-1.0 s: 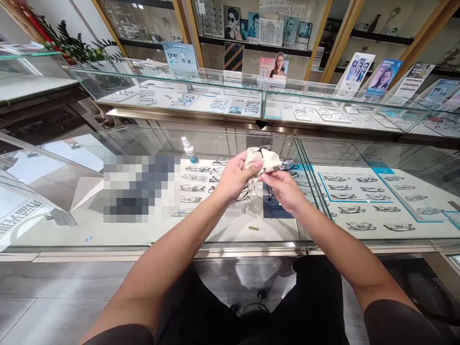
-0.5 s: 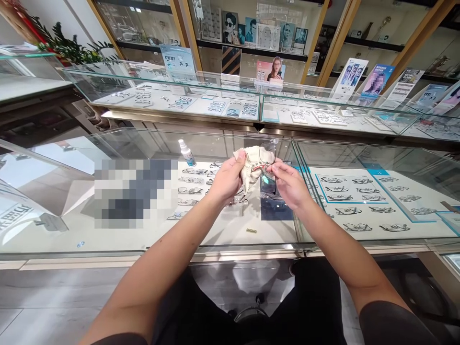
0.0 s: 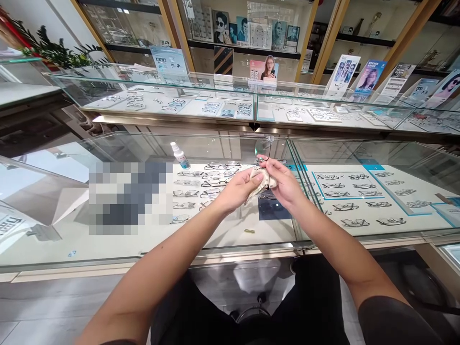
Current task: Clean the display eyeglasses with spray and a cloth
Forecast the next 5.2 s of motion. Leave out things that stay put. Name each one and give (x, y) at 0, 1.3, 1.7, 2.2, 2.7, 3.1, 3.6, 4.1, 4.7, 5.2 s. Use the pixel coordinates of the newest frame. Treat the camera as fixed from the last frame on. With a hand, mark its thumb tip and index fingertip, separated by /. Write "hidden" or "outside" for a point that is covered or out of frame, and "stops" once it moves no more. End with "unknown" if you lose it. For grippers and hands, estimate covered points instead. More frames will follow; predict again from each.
cream cleaning cloth: (259, 181) (237, 208) (239, 206) (203, 165) (179, 186) stops
thin dark-framed eyeglasses: (263, 163) (250, 189) (250, 188) (269, 162) (282, 154) (273, 159) (260, 168) (259, 166) (254, 155) (254, 156)
left hand: (268, 176)/(264, 182) (250, 191)/(240, 190) (257, 197)/(240, 195) (212, 146)/(207, 161) (194, 171)/(177, 177) (238, 164)/(224, 133) (259, 179)/(257, 153) (257, 176)/(250, 152) (244, 161)/(225, 143) (249, 163)/(228, 147)
right hand: (265, 163)/(262, 167) (268, 185)/(260, 192) (267, 185)/(259, 193) (274, 169)/(267, 169) (280, 162)/(278, 165) (277, 165)/(273, 171) (268, 172)/(272, 181) (276, 166)/(276, 165) (286, 159)/(289, 153) (270, 165)/(279, 150)

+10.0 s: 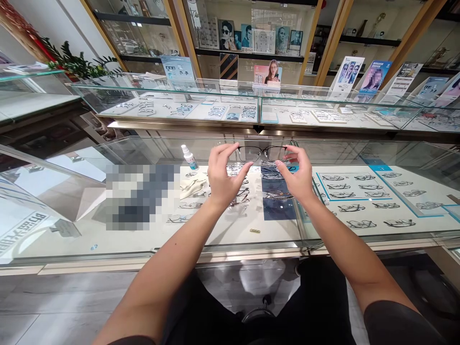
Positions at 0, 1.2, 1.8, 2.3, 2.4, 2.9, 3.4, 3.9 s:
thin dark-framed eyeglasses: (262, 153) (259, 155) (258, 152) (259, 156) (259, 157) (261, 166) (262, 168) (259, 158)
left hand: (253, 162)/(239, 145) (253, 162)/(236, 146) (254, 164)/(236, 146) (256, 165)/(240, 147) (257, 166)/(243, 148) (261, 174)/(256, 155) (263, 177)/(255, 150) (264, 171)/(264, 170)
right hand: (277, 162)/(285, 149) (275, 165)/(282, 151) (285, 156)/(283, 152) (286, 156)/(281, 154) (284, 157)/(280, 155) (271, 169)/(270, 172) (269, 171)/(269, 173) (266, 173)/(260, 171)

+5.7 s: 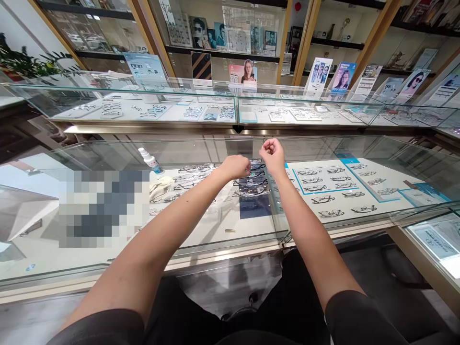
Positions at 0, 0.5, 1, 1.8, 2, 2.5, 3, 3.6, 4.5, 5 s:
thin dark-framed eyeglasses: (254, 172) (235, 160) (225, 164) (226, 164) (227, 166) (221, 163) (220, 164) (203, 152) (223, 162) (238, 162)
left hand: (247, 172)/(247, 173) (233, 161)/(232, 165) (226, 164)/(227, 167) (228, 168)/(228, 170) (227, 166)/(227, 169) (221, 164)/(220, 167) (223, 165)/(221, 168) (207, 151)/(208, 155) (227, 167)/(227, 169) (167, 148)/(140, 134)
right hand: (260, 151)/(264, 147) (266, 148)/(272, 147) (236, 168)/(242, 162) (227, 174)/(238, 165) (231, 171)/(240, 164) (255, 155)/(254, 155) (232, 169)/(228, 163) (235, 165)/(238, 163) (222, 176)/(223, 168) (234, 164)/(234, 168)

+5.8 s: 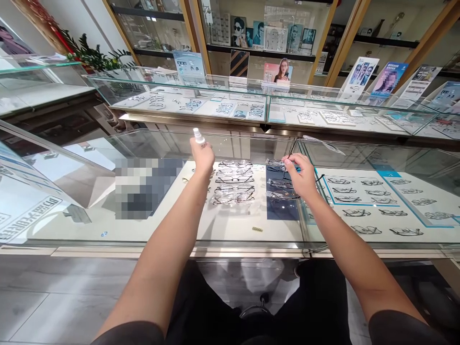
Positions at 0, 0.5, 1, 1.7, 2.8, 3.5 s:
small white spray bottle: (200, 143) (252, 156) (257, 164) (263, 166) (248, 149) (199, 150)
thin dark-framed eyeglasses: (291, 159) (288, 160) (280, 163) (282, 162) (291, 157) (289, 159)
left hand: (211, 146)/(203, 143) (244, 132)/(254, 162) (256, 140)/(259, 170) (267, 152)/(265, 173) (250, 140)/(249, 156) (206, 158)/(202, 153)
right hand: (286, 160)/(283, 165) (286, 161)/(282, 166) (280, 165)/(276, 174) (283, 163)/(278, 172) (293, 155)/(287, 160) (292, 156)/(287, 161)

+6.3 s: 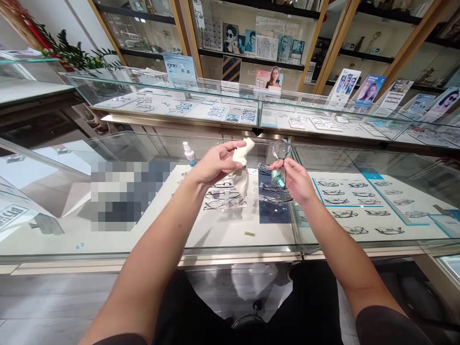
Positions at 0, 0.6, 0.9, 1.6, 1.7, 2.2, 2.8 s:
cream cleaning cloth: (242, 163) (258, 181) (272, 178) (256, 164) (256, 166) (258, 169) (261, 169)
thin dark-framed eyeglasses: (280, 163) (280, 163) (289, 158) (280, 163) (276, 164) stops
left hand: (243, 169)/(247, 147) (258, 164)/(258, 160) (268, 174)/(270, 175) (261, 160)/(260, 161) (263, 161)/(262, 163) (260, 161)/(261, 162) (259, 176)/(268, 166)
right hand: (284, 162)/(278, 169) (282, 163)/(275, 170) (290, 156)/(284, 161) (284, 159)/(278, 165) (280, 163)/(274, 168) (279, 164)/(274, 171) (279, 166)/(274, 172)

